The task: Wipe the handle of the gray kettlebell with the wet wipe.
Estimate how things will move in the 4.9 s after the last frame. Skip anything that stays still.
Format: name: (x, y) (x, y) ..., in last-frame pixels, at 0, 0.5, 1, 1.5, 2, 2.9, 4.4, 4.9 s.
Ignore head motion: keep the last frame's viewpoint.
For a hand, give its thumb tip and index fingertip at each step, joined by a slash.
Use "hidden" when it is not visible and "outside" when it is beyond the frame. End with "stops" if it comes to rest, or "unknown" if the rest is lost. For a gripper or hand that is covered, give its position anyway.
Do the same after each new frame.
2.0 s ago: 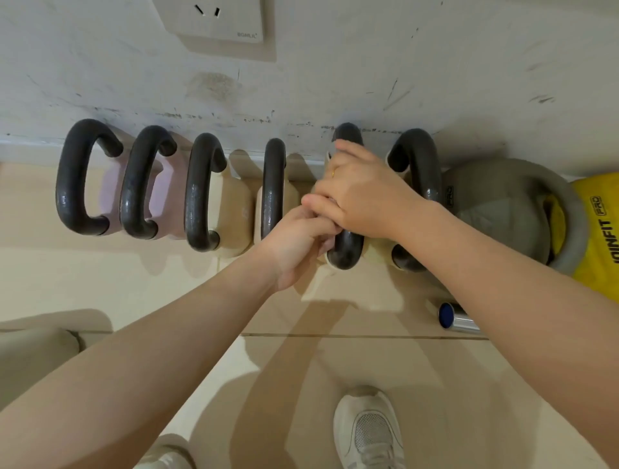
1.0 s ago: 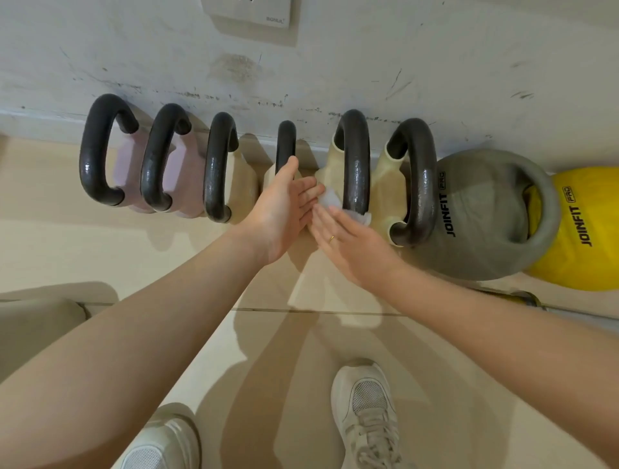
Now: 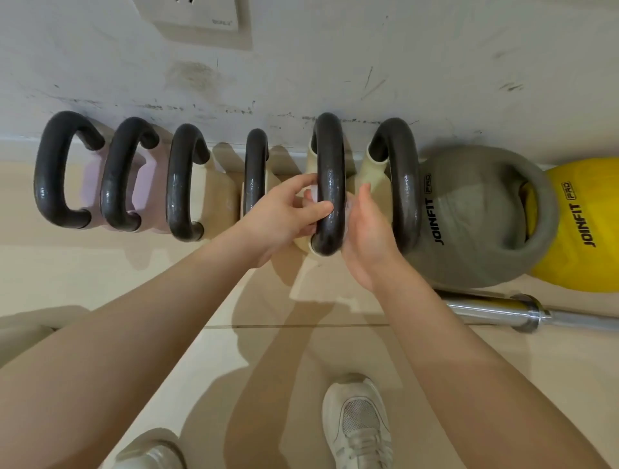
white wet wipe: (329, 200) (345, 209) (395, 248) (468, 223) (485, 196) (401, 192) (372, 171) (384, 189)
left hand: (330, 206)/(333, 180) (330, 204)/(326, 195) (408, 198)/(393, 166) (451, 213)/(442, 220) (401, 187)/(397, 189) (381, 155)/(401, 198) (372, 109)/(370, 132) (373, 112)/(365, 144)
right hand: (360, 182)/(310, 188) (329, 239)/(331, 208) (399, 243)/(387, 233) (469, 200)/(442, 197) (481, 188)/(485, 198) (413, 184)/(398, 188) (383, 187)/(375, 182) unknown

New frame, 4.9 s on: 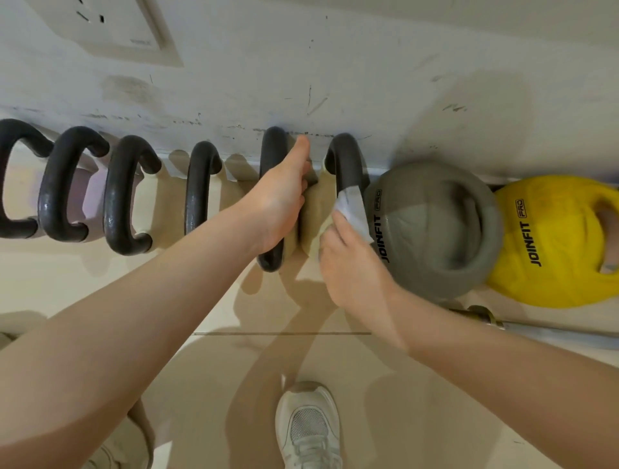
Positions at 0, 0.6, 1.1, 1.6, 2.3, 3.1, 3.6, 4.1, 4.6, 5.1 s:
white wet wipe: (332, 205) (347, 227) (346, 182) (346, 167) (349, 156) (332, 172) (337, 183) (339, 143) (350, 148) (351, 170)
cream kettlebell with dark gray handle: (339, 201) (339, 201) (339, 201) (343, 208) (341, 208) (336, 228) (337, 231) (340, 217) (338, 217) (346, 209)
left hand: (307, 133)/(313, 160) (321, 138)/(330, 172) (317, 176)/(336, 183) (349, 197)/(348, 208) (369, 196)/(335, 176) (362, 247)/(342, 225) (361, 248)/(340, 229) (367, 212)/(343, 204) (358, 210)/(344, 207) (356, 197)/(360, 195)

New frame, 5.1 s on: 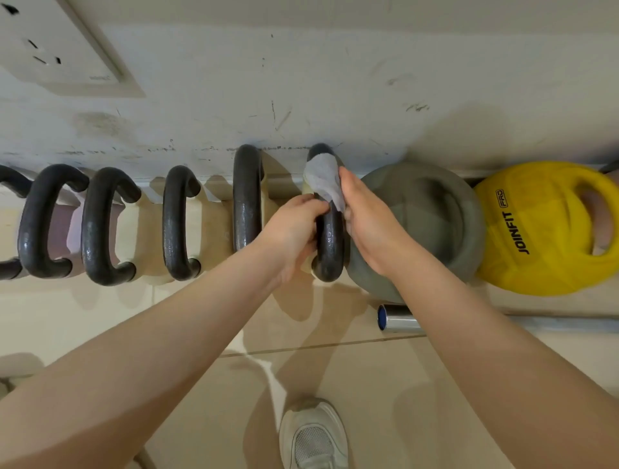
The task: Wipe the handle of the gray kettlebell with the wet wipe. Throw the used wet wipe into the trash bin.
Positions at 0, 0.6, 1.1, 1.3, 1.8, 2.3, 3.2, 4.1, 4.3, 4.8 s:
white wet wipe: (324, 179) (322, 194) (323, 200) (328, 228) (322, 274) (339, 195) (339, 216) (346, 197) (363, 200) outside
left hand: (331, 204)/(336, 202) (290, 173)/(307, 196) (296, 191)/(316, 216) (300, 181)/(315, 208) (321, 192)/(339, 219) (321, 176)/(332, 198) (279, 168)/(296, 203) (338, 188)/(351, 197) (362, 189)/(371, 191) outside
right hand: (329, 174)/(323, 169) (307, 264)/(315, 258) (319, 198)/(328, 195) (313, 239)/(315, 246) (309, 274)/(328, 248) (309, 244)/(303, 205) (335, 202)/(326, 229) (357, 179)/(371, 149) (363, 179)/(355, 169) outside

